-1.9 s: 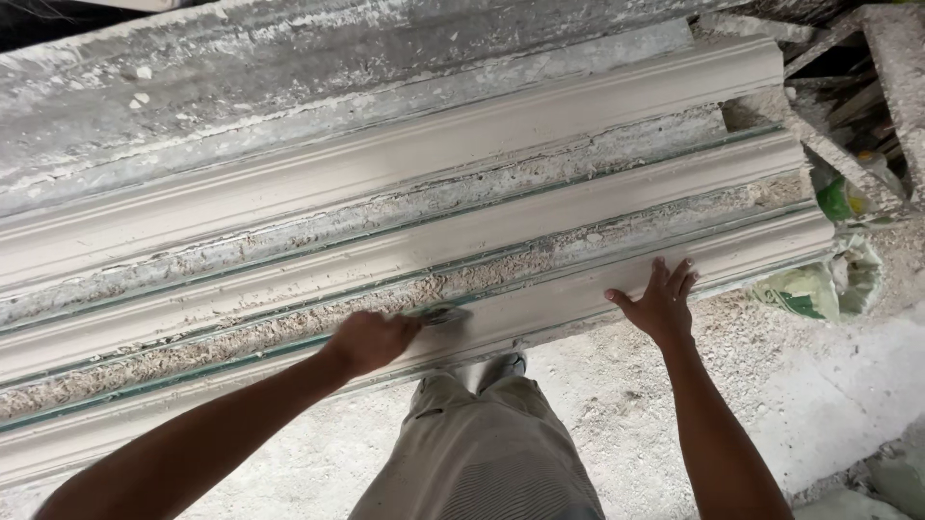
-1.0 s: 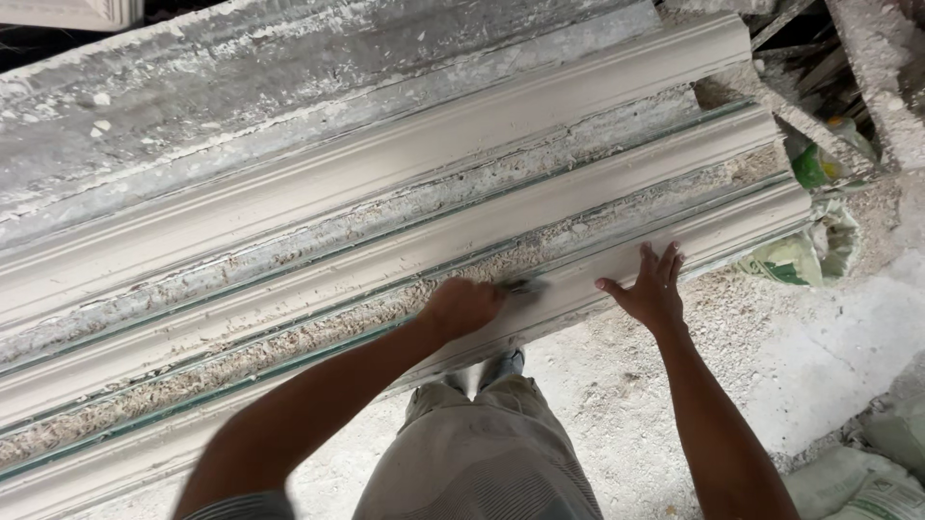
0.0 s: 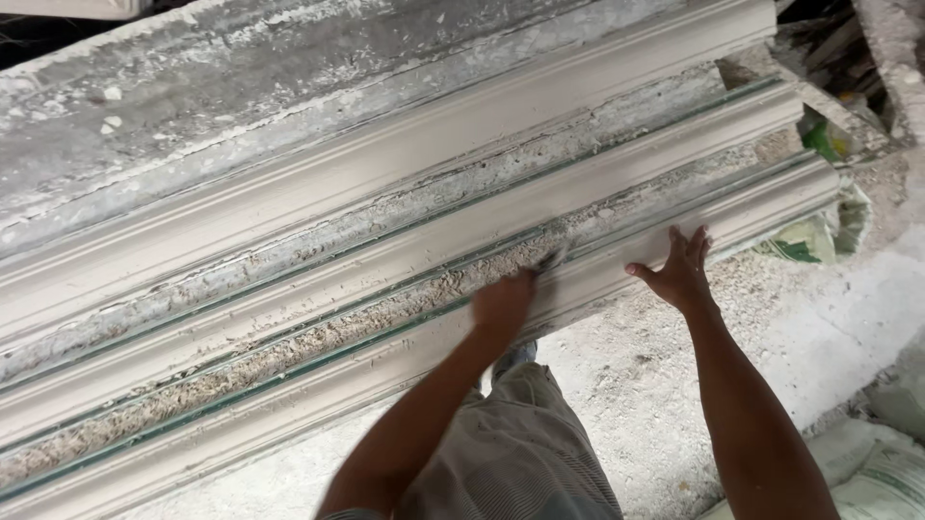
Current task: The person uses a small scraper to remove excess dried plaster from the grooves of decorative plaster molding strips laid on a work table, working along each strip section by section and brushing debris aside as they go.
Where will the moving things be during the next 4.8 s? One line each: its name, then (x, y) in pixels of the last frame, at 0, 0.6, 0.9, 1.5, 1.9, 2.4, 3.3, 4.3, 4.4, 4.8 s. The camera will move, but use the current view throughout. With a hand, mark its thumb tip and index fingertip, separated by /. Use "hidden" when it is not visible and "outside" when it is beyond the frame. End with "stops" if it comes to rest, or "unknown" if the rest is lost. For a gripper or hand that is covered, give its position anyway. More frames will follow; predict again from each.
small metal scraper with purple handle: (539, 267) (478, 291) (567, 246) (510, 287) (516, 283) (599, 251) (532, 281) (621, 226) (616, 227) (549, 253)
left hand: (527, 282)/(519, 281) (474, 307)/(459, 301) (566, 256)/(547, 252) (490, 310)/(501, 286) (489, 303)/(494, 288) (580, 267)/(582, 256) (501, 297)/(520, 277) (610, 235)/(594, 238) (606, 239)/(589, 239) (546, 268)/(537, 261)
right hand: (623, 267)/(677, 220) (619, 275)/(671, 231) (608, 278)/(658, 234) (690, 238)/(738, 195) (691, 237)/(741, 192) (696, 235)/(744, 192) (691, 237)/(741, 198) (690, 234)/(740, 194) (690, 235)/(738, 195) (681, 239)/(729, 203)

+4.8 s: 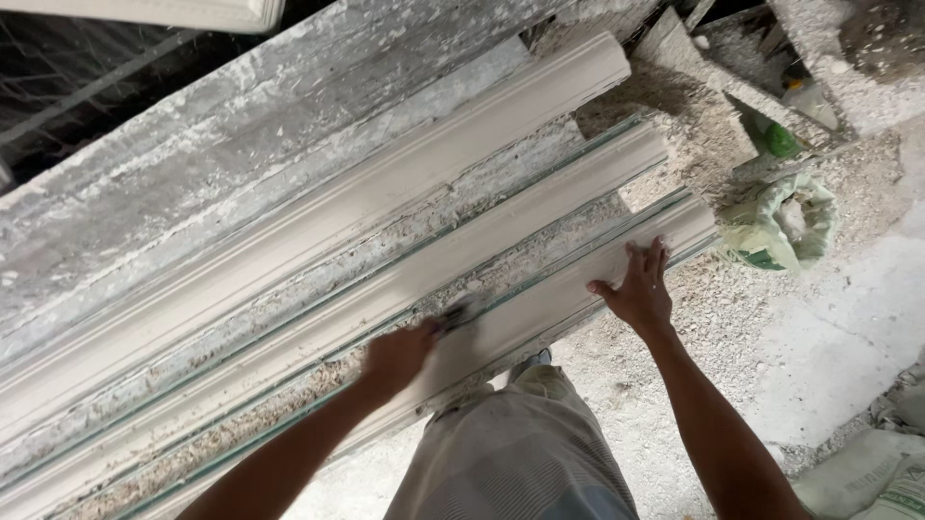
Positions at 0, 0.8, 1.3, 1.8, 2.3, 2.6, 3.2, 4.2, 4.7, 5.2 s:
small metal scraper with purple handle: (447, 319) (477, 324) (507, 303) (548, 277) (570, 262) (548, 279) (623, 239) (659, 216) (691, 202) (478, 312)
long white plaster molding strip with green edges: (282, 448) (385, 395) (410, 387) (402, 395) (406, 396) (417, 382) (423, 374) (480, 334) (492, 320) (439, 350)
left hand: (441, 337)/(439, 327) (441, 351)/(467, 324) (476, 327)/(494, 307) (515, 302)/(533, 281) (545, 279)/(554, 263) (535, 296)/(551, 273) (616, 256)/(609, 252) (630, 243)/(632, 236) (672, 225)/(666, 212) (472, 329)/(465, 316)
right hand: (586, 285)/(635, 240) (704, 200)/(705, 197) (704, 208)/(691, 215) (703, 205)/(690, 210) (700, 201)/(689, 209) (699, 207)/(688, 213) (703, 201)/(689, 211) (699, 208)/(684, 214) (682, 201)/(689, 207) (699, 216)/(684, 220)

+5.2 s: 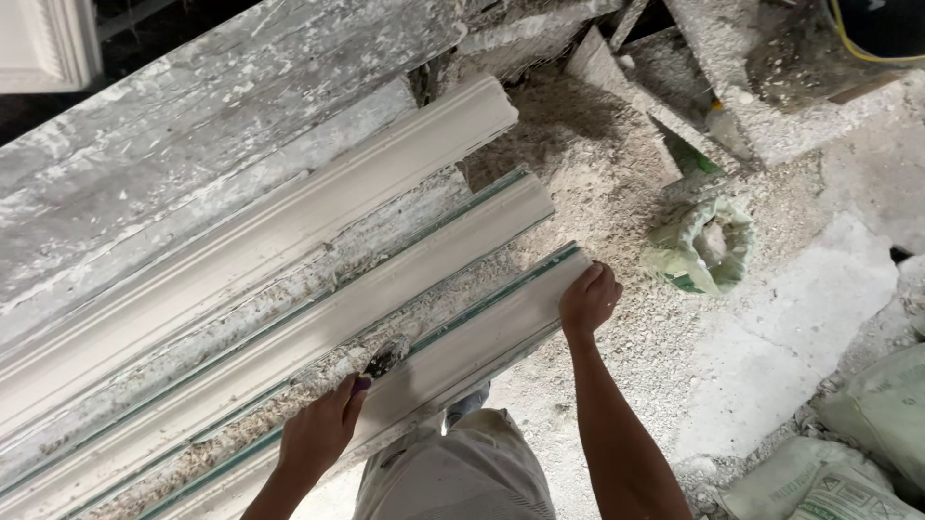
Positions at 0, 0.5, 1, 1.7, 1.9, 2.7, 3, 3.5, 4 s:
small metal scraper with purple handle: (374, 370) (569, 245) (546, 265) (341, 429) (276, 480) outside outside outside outside
long white plaster molding strip with green edges: (238, 488) (266, 473) (267, 472) (101, 518) stops
left hand: (364, 392)/(362, 373) (549, 276)/(538, 269) (538, 289)/(527, 264) (335, 463)/(334, 448) (298, 501)/(294, 494) outside outside outside outside
right hand: (599, 263)/(589, 262) (600, 254)/(596, 254) (603, 250)/(595, 251) (622, 239)/(637, 231) (493, 253)/(499, 235) outside outside outside outside

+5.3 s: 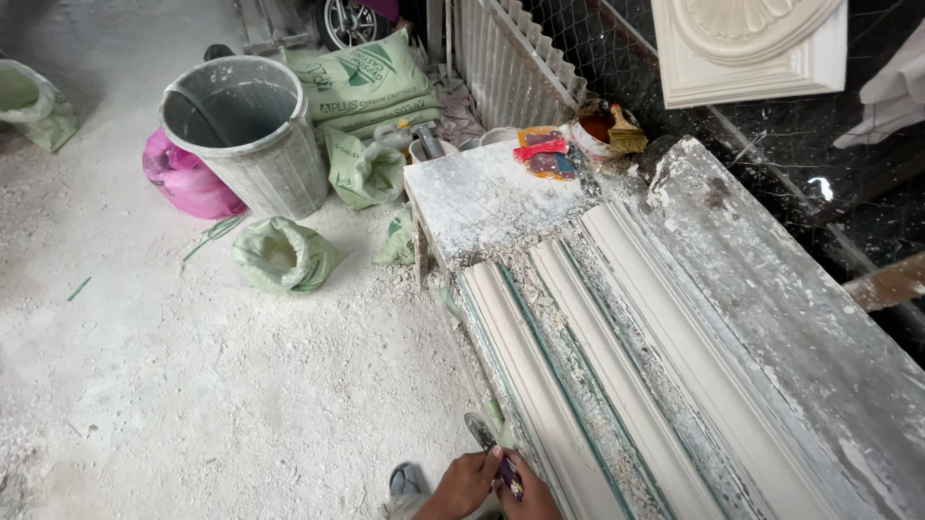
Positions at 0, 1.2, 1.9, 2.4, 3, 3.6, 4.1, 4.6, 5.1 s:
small metal scraper with purple handle: (493, 452) (497, 416) (505, 426) (488, 383) (471, 335) (439, 340) (407, 399) (449, 356) (408, 291)
left hand: (499, 449)/(496, 474) (488, 412)/(494, 386) (486, 400)/(487, 379) (477, 365)/(479, 346) (465, 338)/(467, 316) (437, 348)/(428, 340) (420, 401)/(426, 401) (435, 362)/(458, 382) (404, 302)/(403, 306)
right hand: (498, 481)/(501, 448) (495, 428)/(505, 409) (491, 417)/(501, 397) (479, 376)/(490, 362) (467, 344)/(474, 333) (441, 372)/(455, 350) (446, 422)/(439, 406) (493, 400)/(493, 418) (455, 370)/(456, 370)

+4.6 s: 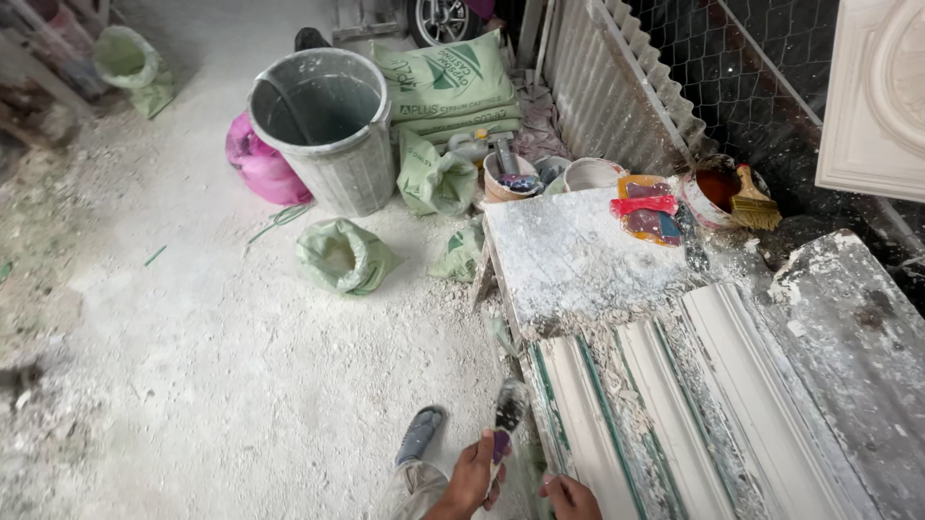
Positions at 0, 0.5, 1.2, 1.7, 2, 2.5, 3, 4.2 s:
small metal scraper with purple handle: (504, 422) (470, 339) (548, 427) (545, 435) (534, 402) (549, 452) (563, 513) outside
left hand: (489, 428)/(510, 452) (465, 353)/(462, 354) (523, 404)/(543, 415) (533, 399)/(547, 423) (521, 357)/(534, 394) (534, 399)/(549, 432) (549, 473)/(567, 505) outside
right hand: (542, 472)/(539, 490) (507, 433)/(506, 429) outside outside outside outside outside outside

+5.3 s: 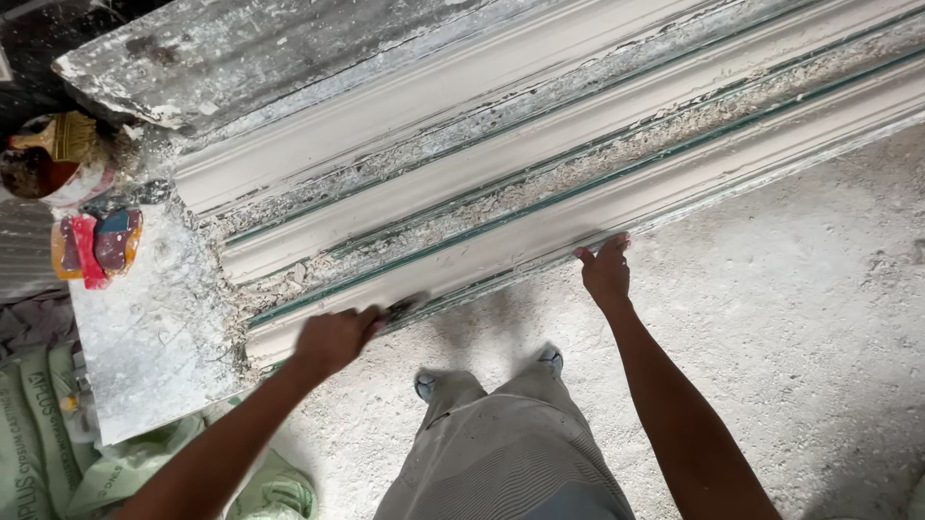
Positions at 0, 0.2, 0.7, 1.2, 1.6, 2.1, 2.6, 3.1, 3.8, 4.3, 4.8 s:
small metal scraper with purple handle: (396, 309) (488, 276) (477, 280) (386, 331) (475, 300) (528, 282) (502, 296) (490, 299) (519, 289) (520, 287) (528, 286)
left hand: (391, 324)/(385, 310) (477, 291)/(467, 280) (459, 296)/(448, 287) (332, 362)/(363, 330) (430, 325)/(454, 302) (484, 304)/(500, 284) (472, 322)/(484, 296) (467, 317)/(484, 296) (483, 313)/(500, 289) (481, 316)/(495, 292) (498, 318)/(510, 288)

